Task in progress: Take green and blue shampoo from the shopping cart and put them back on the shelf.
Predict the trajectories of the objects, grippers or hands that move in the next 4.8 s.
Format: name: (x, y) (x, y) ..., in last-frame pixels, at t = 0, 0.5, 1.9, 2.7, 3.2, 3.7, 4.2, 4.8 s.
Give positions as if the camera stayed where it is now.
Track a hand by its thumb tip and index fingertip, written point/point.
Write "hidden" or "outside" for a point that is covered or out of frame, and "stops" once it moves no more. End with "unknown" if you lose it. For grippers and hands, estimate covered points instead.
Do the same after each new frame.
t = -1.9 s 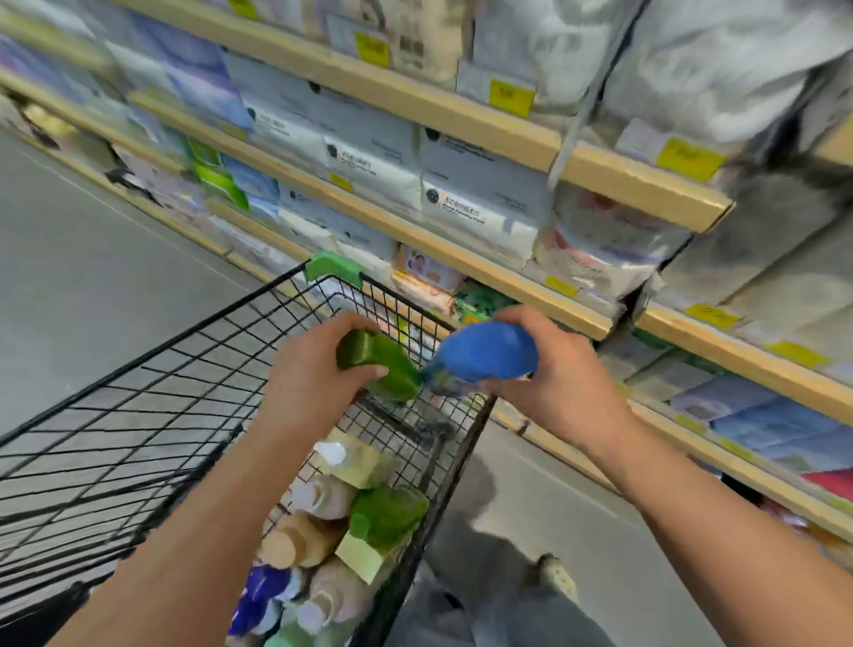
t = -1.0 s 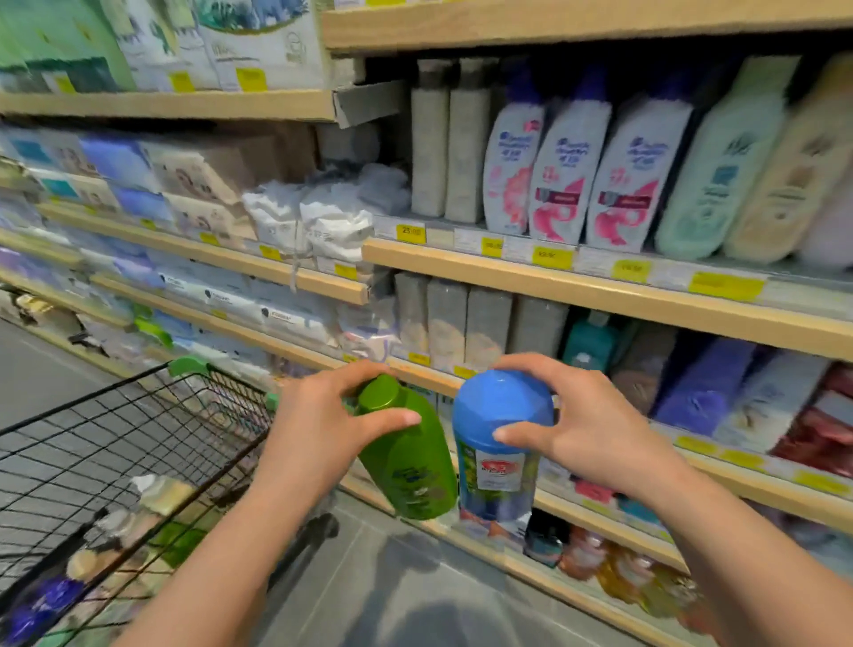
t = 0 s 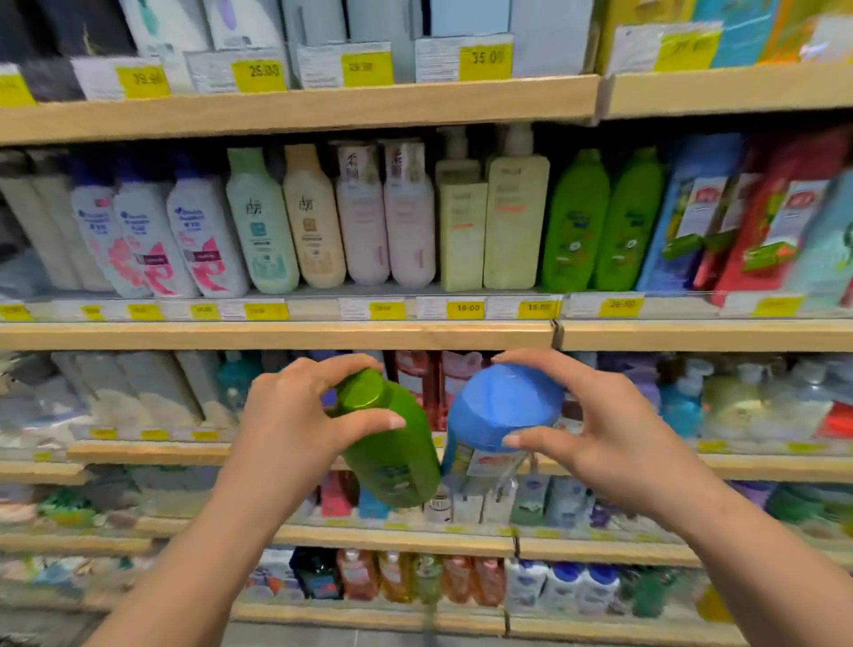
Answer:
green shampoo bottle: (389, 440) (690, 210) (681, 212) (656, 220) (655, 220) (648, 225) (647, 224) (692, 219)
blue shampoo bottle: (496, 427) (812, 224) (752, 201) (731, 208) (720, 216) (718, 216) (734, 211) (734, 211)
left hand: (403, 408)/(389, 348) (700, 229)/(692, 183) (704, 182)/(671, 141) (655, 236)/(649, 203) (654, 236)/(647, 205) (651, 234)/(638, 209) (654, 247)/(618, 208) (618, 409)/(592, 367)
right hand: (487, 431)/(488, 363) (796, 257)/(777, 189) (756, 172)/(746, 145) (710, 205)/(770, 195) (710, 213)/(735, 175) (707, 253)/(746, 159) (724, 279)/(759, 197) (672, 409)/(649, 348)

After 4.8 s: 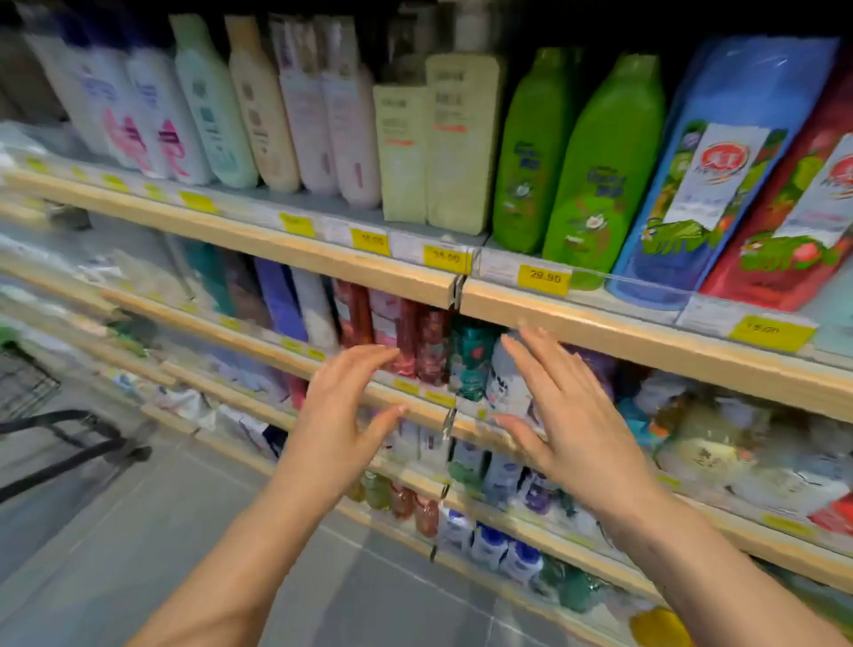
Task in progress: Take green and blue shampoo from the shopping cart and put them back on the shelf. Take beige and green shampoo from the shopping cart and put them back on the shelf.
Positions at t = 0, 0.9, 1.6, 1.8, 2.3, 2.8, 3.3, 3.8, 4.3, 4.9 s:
left hand: (409, 395)/(404, 340) outside outside outside outside outside outside outside outside outside
right hand: (495, 418)/(503, 337) outside outside outside outside outside outside outside outside outside

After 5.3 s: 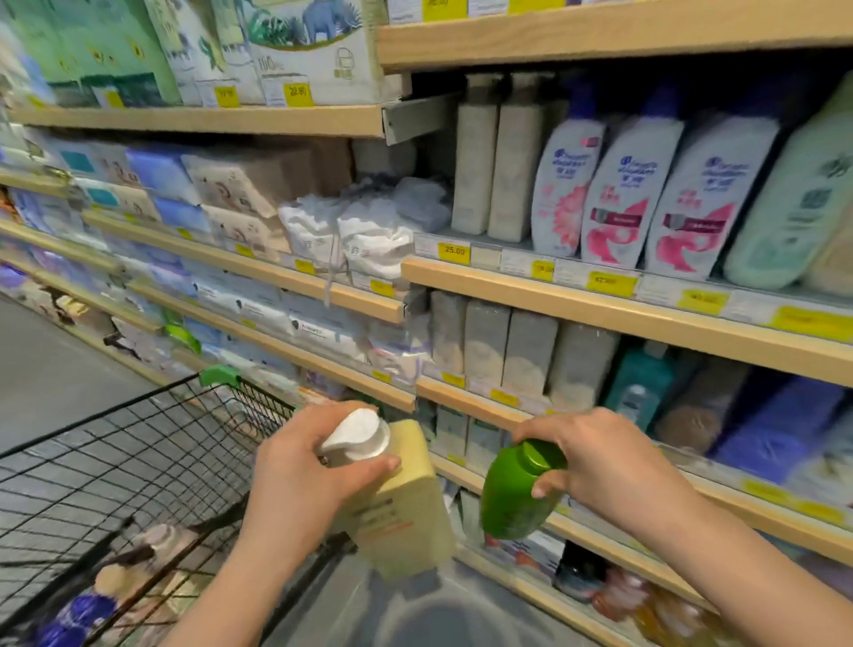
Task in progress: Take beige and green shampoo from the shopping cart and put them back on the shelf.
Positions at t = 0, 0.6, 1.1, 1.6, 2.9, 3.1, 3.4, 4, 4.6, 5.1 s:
pale yellow-beige pump bottle: (395, 498) outside hidden hidden outside outside outside outside outside outside
green shampoo bottle: (520, 488) outside outside hidden outside outside outside outside outside outside
left hand: (397, 462)/(378, 417) outside/(849, 634) unknown
right hand: (508, 469)/(482, 410) outside unknown

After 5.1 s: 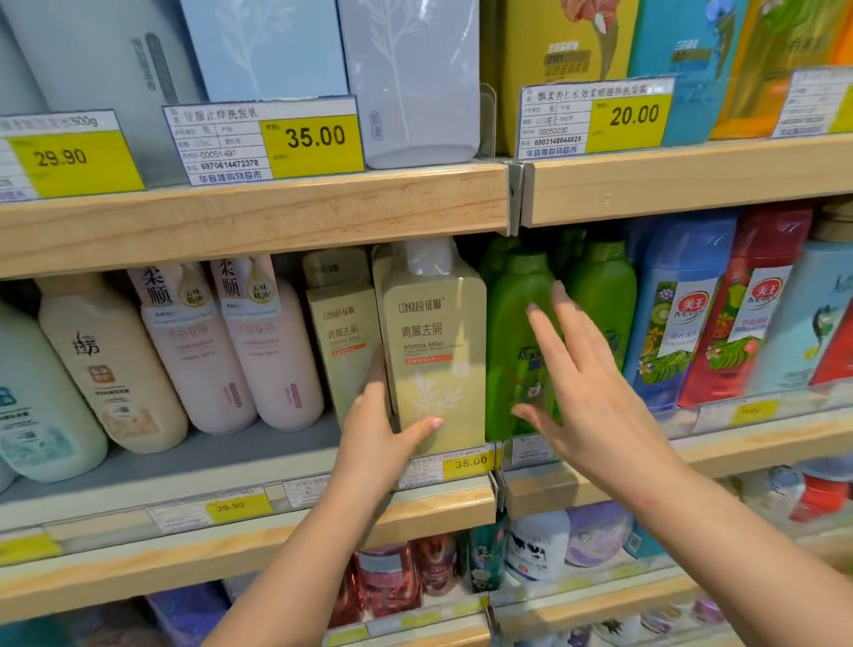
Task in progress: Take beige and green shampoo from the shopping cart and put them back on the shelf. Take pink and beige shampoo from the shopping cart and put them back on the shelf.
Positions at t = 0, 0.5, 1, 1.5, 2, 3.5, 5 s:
left hand: (439, 413)/(401, 371) (355, 536)/(328, 462) outside unknown
right hand: (514, 416)/(524, 311) (486, 587)/(482, 459) outside unknown

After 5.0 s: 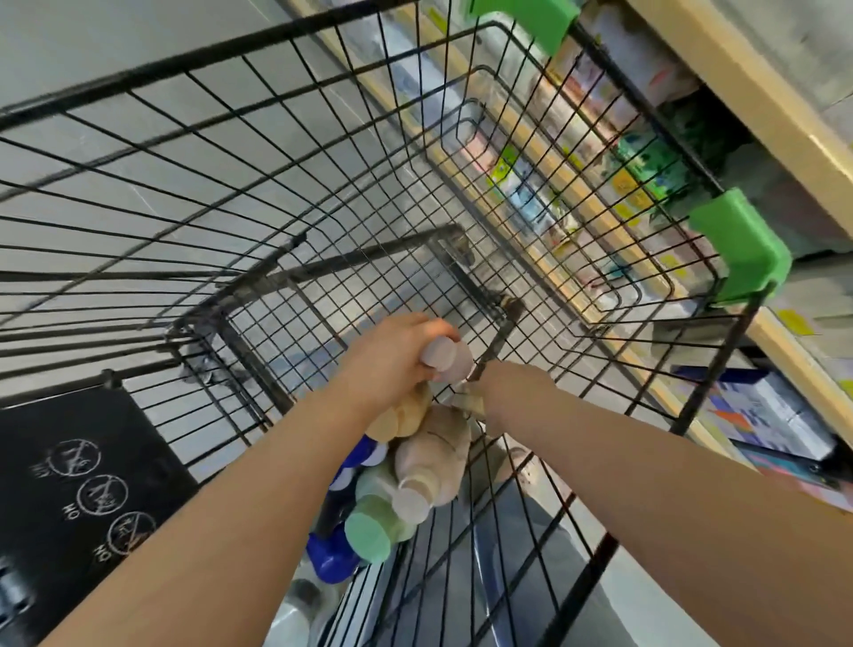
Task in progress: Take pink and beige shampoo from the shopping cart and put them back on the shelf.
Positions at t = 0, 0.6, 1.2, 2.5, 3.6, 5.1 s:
pink pump bottle: (448, 360) (559, 347) hidden hidden hidden hidden
pale yellow-beige shampoo box: (467, 400) (652, 356) hidden hidden hidden hidden
left hand: (438, 365)/(458, 327) (564, 316)/(574, 266) unknown
right hand: (489, 405)/(488, 380) (669, 386)/(696, 307) unknown

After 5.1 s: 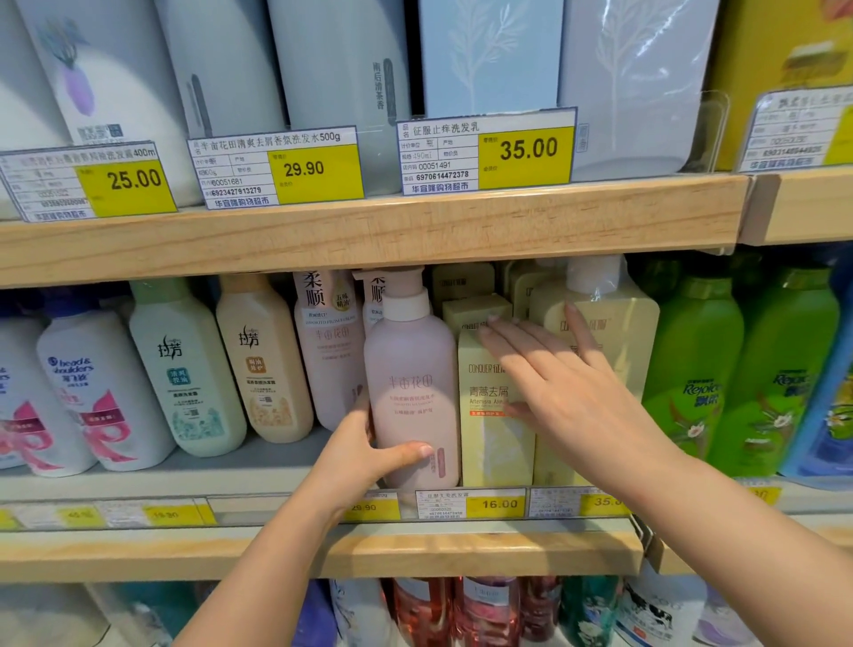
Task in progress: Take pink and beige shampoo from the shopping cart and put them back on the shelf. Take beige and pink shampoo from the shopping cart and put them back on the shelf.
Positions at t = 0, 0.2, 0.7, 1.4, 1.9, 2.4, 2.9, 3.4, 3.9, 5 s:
left hand: (430, 451)/(410, 409) (418, 437)/(375, 365) (322, 541)/(327, 486) outside unknown
right hand: (516, 415)/(493, 333) (512, 410)/(495, 344) (409, 536)/(390, 515) outside outside outside unknown

